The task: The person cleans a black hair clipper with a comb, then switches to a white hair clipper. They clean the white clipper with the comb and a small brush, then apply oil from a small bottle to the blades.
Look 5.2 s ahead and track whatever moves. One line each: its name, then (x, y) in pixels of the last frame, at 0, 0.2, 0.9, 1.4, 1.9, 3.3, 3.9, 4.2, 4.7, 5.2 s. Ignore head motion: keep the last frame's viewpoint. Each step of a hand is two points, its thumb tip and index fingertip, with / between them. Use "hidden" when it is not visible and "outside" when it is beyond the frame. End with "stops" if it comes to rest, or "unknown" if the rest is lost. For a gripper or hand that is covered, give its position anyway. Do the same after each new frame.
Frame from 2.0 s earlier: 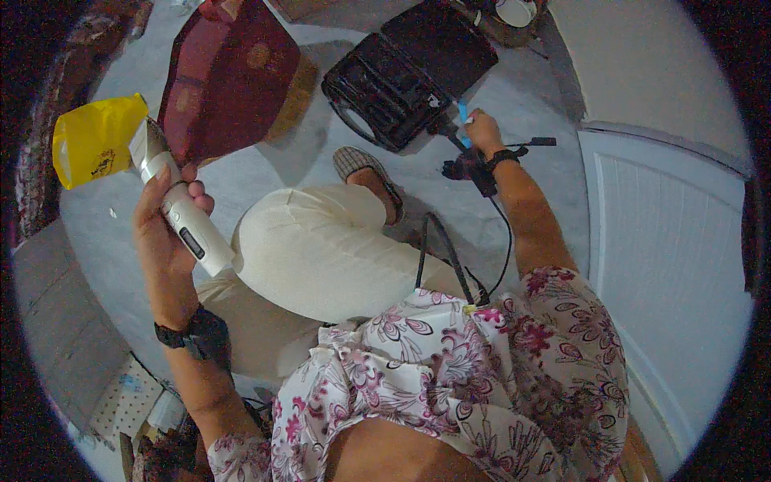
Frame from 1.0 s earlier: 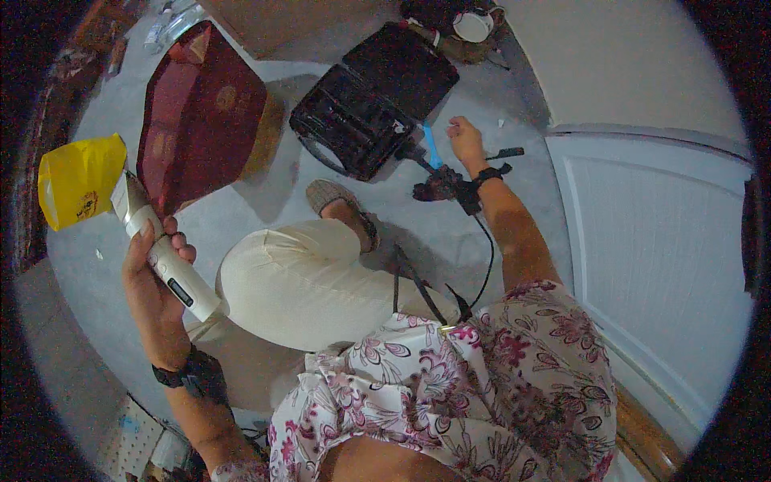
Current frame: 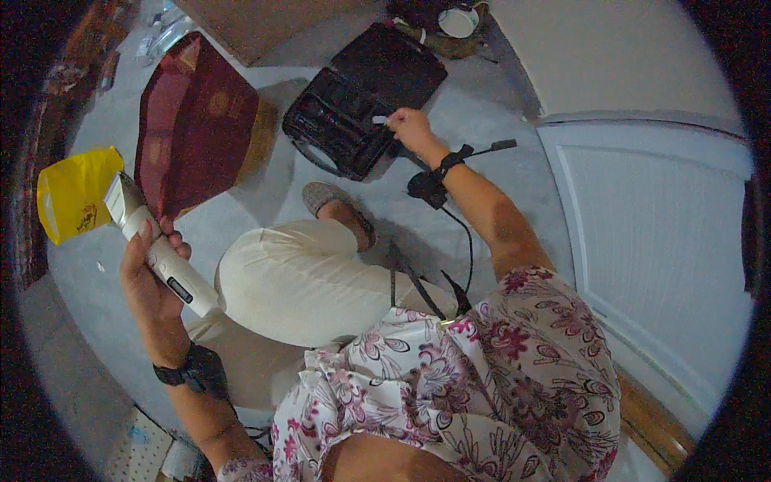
white hair clipper: (157, 248) (151, 233) (205, 137) (195, 157) (186, 158) (171, 153) (169, 148) (170, 155) (178, 146) (181, 140)
small translucent oil bottle: (381, 119) (318, 121) (216, 123) (195, 154) (204, 147) (192, 141) (185, 140) (175, 141) stops
left hand: (142, 226)/(152, 215) (154, 225)/(153, 207) (227, 124)/(211, 110) (213, 140)/(202, 123) (200, 145)/(193, 128) (179, 143)/(176, 130) (179, 141)/(176, 124) (183, 138)/(180, 123) (185, 126)/(184, 114) (196, 129)/(189, 107)
right hand: (385, 120)/(389, 122) (329, 123)/(331, 122) (247, 110)/(250, 104) (232, 103)/(242, 108) (209, 143)/(220, 129) (192, 138)/(203, 123) (190, 132)/(196, 118) (205, 107)/(203, 106) (209, 107)/(210, 102) (208, 102)/(207, 94)

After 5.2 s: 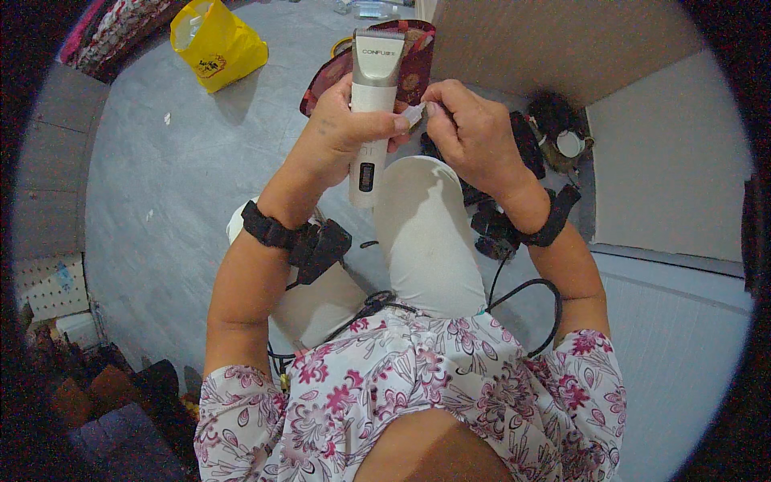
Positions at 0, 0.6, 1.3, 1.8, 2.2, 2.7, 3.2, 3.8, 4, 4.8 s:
white hair clipper: (372, 116) (363, 111) (357, 103) (344, 92) (359, 107) (353, 104) (350, 109) (345, 102) stops
small translucent oil bottle: (411, 116) (407, 122) (400, 107) (429, 71) (436, 118) hidden hidden hidden hidden hidden
left hand: (406, 123)/(399, 93) (396, 126)/(392, 85) (388, 108)/(387, 78) (368, 83)/(368, 68) (385, 97)/(383, 82) (376, 98)/(376, 80) (369, 101)/(370, 81) (363, 90)/(371, 77) (367, 90)/(374, 78) (363, 89)/(368, 77)
right hand: (431, 109)/(433, 101) (425, 126)/(430, 113) (419, 110)/(415, 93) (413, 79)/(410, 84) (426, 124)/(413, 126) (537, 439)/(487, 407) (534, 459)/(483, 451) (540, 478)/outside (547, 478)/outside (573, 479)/outside

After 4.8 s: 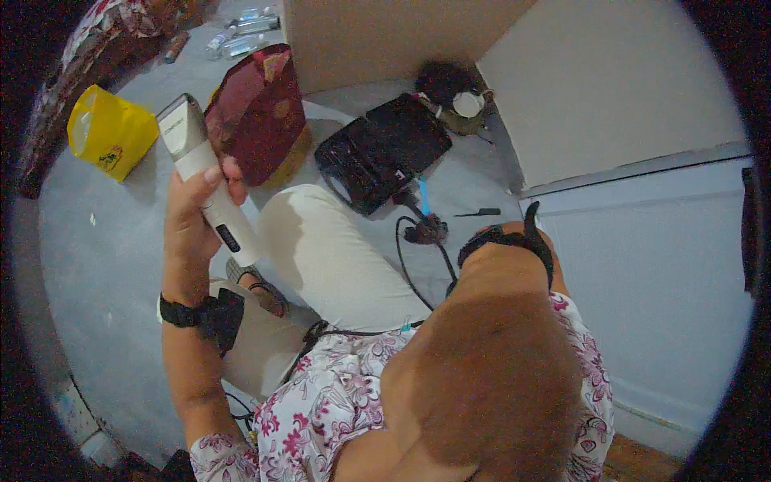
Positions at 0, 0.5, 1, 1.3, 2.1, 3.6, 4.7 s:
white hair clipper: (205, 181) (197, 182) (207, 182) (208, 182) (210, 178) (210, 181) (222, 194)
left hand: (211, 167)/(218, 148) (197, 167)/(210, 140) (203, 164)/(214, 145) (211, 169)/(222, 140) (213, 164)/(222, 146) (213, 171)/(222, 142) (246, 189)/(240, 163)
right hand: outside outside (498, 465)/outside (489, 458)/(393, 478) (454, 472)/outside (406, 455)/(346, 454) (266, 191)/(266, 168)

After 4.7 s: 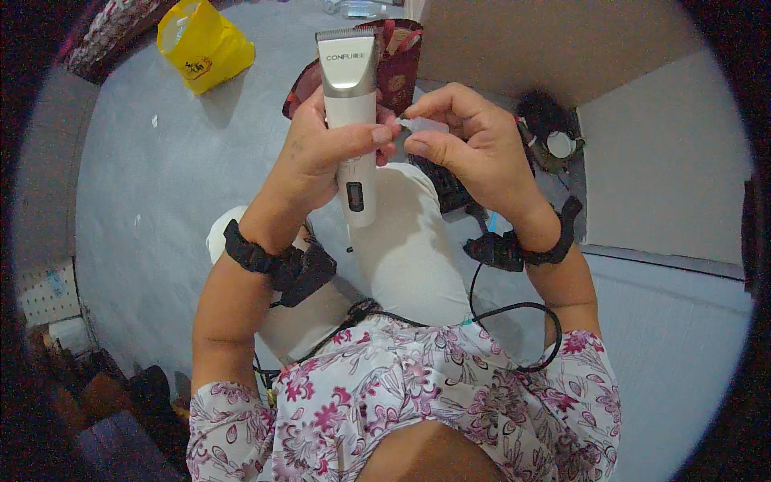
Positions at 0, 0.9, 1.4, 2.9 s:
white hair clipper: (352, 127) (348, 112) (348, 109) (293, 118)
left hand: (388, 132)/(380, 106) (389, 119)/(377, 85) (385, 116)/(373, 91) (299, 108)/(317, 94)
right hand: (410, 142)/(413, 122) (402, 141)/(416, 112) (398, 132)/(407, 112) (370, 103)/(371, 100)

